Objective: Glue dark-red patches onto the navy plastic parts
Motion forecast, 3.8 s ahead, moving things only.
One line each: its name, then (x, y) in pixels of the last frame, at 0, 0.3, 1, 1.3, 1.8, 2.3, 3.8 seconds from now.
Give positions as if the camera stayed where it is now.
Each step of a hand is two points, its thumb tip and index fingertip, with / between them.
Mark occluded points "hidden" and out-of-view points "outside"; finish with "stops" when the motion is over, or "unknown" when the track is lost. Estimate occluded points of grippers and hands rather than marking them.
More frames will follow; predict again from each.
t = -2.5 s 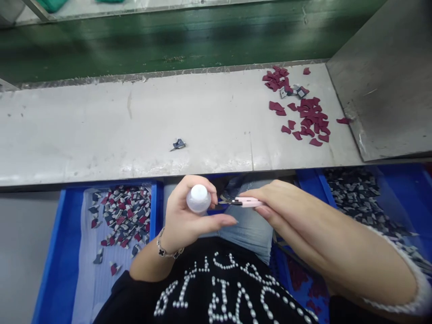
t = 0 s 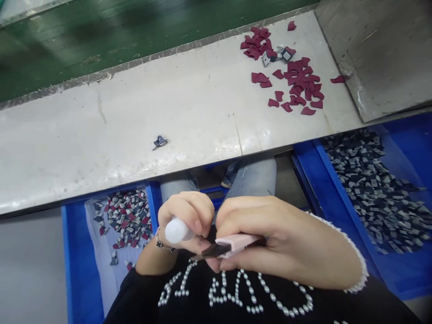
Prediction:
small translucent glue bottle with white cap: (179, 230) (181, 227) (188, 200) (190, 198) (187, 161) (187, 165) (196, 199)
pink utility knife: (233, 245) (225, 248) (259, 198) (250, 208) (243, 184) (236, 190) (245, 193)
left hand: (211, 256)/(196, 238) (215, 260)/(197, 232) (216, 213)/(202, 204) (209, 211)/(202, 197) (186, 166)/(197, 155) (193, 173)/(200, 159) (206, 204)/(213, 193)
right hand: (209, 271)/(216, 274) (214, 252)/(220, 265) (253, 198)/(256, 214) (246, 195)/(242, 213) (238, 181)/(247, 199) (230, 189)/(234, 206) (238, 197)/(244, 209)

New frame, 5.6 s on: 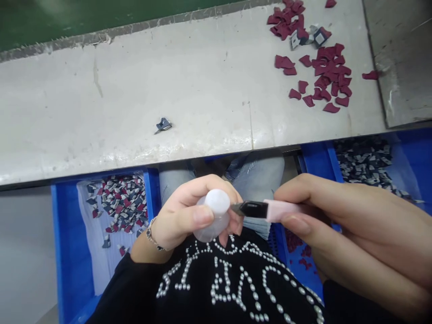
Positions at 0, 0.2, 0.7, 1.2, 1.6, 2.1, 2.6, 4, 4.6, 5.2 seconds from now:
small translucent glue bottle with white cap: (213, 216) (217, 201) (220, 215) (217, 208) (213, 203) (214, 203) hidden (219, 209) (211, 196) (216, 212)
pink utility knife: (277, 211) (269, 213) (275, 195) (265, 210) (260, 203) (280, 206) (270, 213) (268, 215) (264, 201) (274, 223)
left hand: (210, 217)/(233, 225) (229, 221)/(251, 199) (248, 235)/(243, 213) (251, 230)/(244, 200) (237, 213)/(234, 207) (227, 222)/(227, 203) unknown
right hand: (268, 210)/(275, 223) (265, 216)/(275, 233) (270, 196)/(273, 214) (255, 210)/(276, 229) (256, 205)/(268, 222) (270, 205)/(281, 226) (267, 217)/(287, 234) (265, 221)/(284, 237) (272, 201)/(271, 212) (267, 223)/(296, 250)

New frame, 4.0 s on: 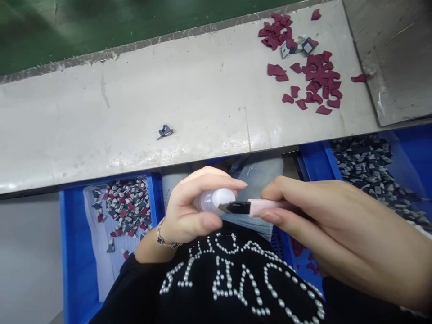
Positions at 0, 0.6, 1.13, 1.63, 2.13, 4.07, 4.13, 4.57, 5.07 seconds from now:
small translucent glue bottle with white cap: (215, 202) (209, 192) (213, 204) (212, 209) (202, 211) (188, 230) (204, 216) (239, 232) (226, 243)
pink utility knife: (260, 208) (255, 194) (266, 211) (266, 211) (306, 170) hidden (316, 182) hidden hidden
left hand: (224, 223)/(247, 191) (234, 199)/(236, 182) (238, 216)/(245, 185) (239, 225)/(240, 187) (200, 212)/(228, 195) unknown
right hand: (255, 211)/(276, 228) (259, 193)/(263, 206) (257, 213)/(286, 238) (251, 213)/(267, 233) (291, 174)/(289, 194) unknown

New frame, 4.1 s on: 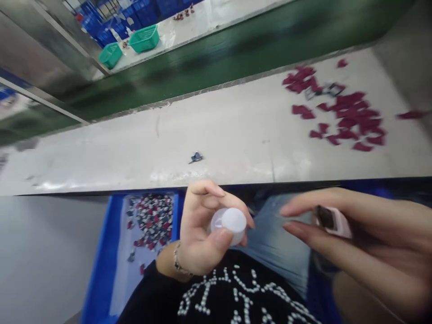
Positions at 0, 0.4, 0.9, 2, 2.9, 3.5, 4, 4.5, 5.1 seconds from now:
small translucent glue bottle with white cap: (228, 225) (267, 239) (266, 243) outside outside outside outside outside hidden
pink utility knife: (334, 221) outside outside hidden hidden hidden hidden hidden hidden
left hand: (233, 231)/(229, 202) (291, 276)/(259, 222) (279, 260)/(256, 233) unknown
right hand: (281, 228)/(279, 218) (278, 243)/(275, 248) (272, 241)/(282, 250) unknown

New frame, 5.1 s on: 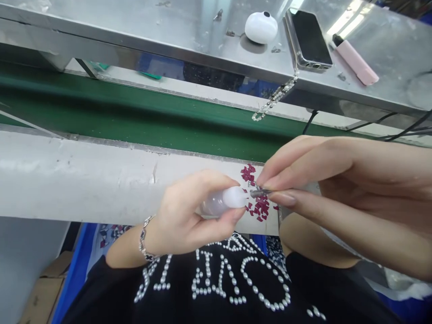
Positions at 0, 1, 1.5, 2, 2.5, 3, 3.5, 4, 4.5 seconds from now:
small translucent glue bottle with white cap: (223, 201) (234, 218) (236, 219) (241, 224) (238, 220) (207, 182) (191, 153) (188, 162) (143, 123)
small metal blade piece: (259, 193) (278, 226) (274, 231) (268, 230) (256, 224) (379, 184) (275, 142) (230, 180) (227, 138)
left hand: (241, 208)/(245, 198) (252, 234)/(258, 231) (255, 237)/(260, 231) (249, 232)/(259, 243) (243, 222)/(249, 225) (239, 191)/(229, 192) (90, 100)/(101, 108) (186, 164)/(189, 160) (155, 133)/(149, 130)
right hand: (266, 186)/(267, 198) (298, 231)/(299, 238) (284, 232)/(291, 245) (288, 233)/(276, 241) (280, 222)/(267, 237) (379, 185)/(394, 203) (263, 137)/(265, 143) (228, 175)/(234, 184) (230, 132)/(232, 142)

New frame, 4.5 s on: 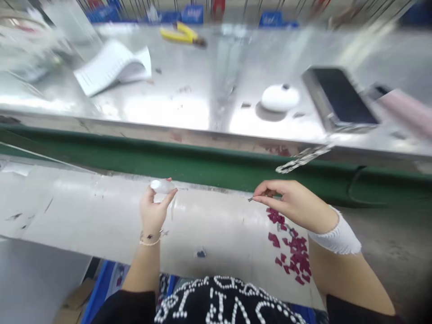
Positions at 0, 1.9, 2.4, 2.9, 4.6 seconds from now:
right hand: (254, 195)/(256, 201) (385, 222)/(422, 234) outside unknown

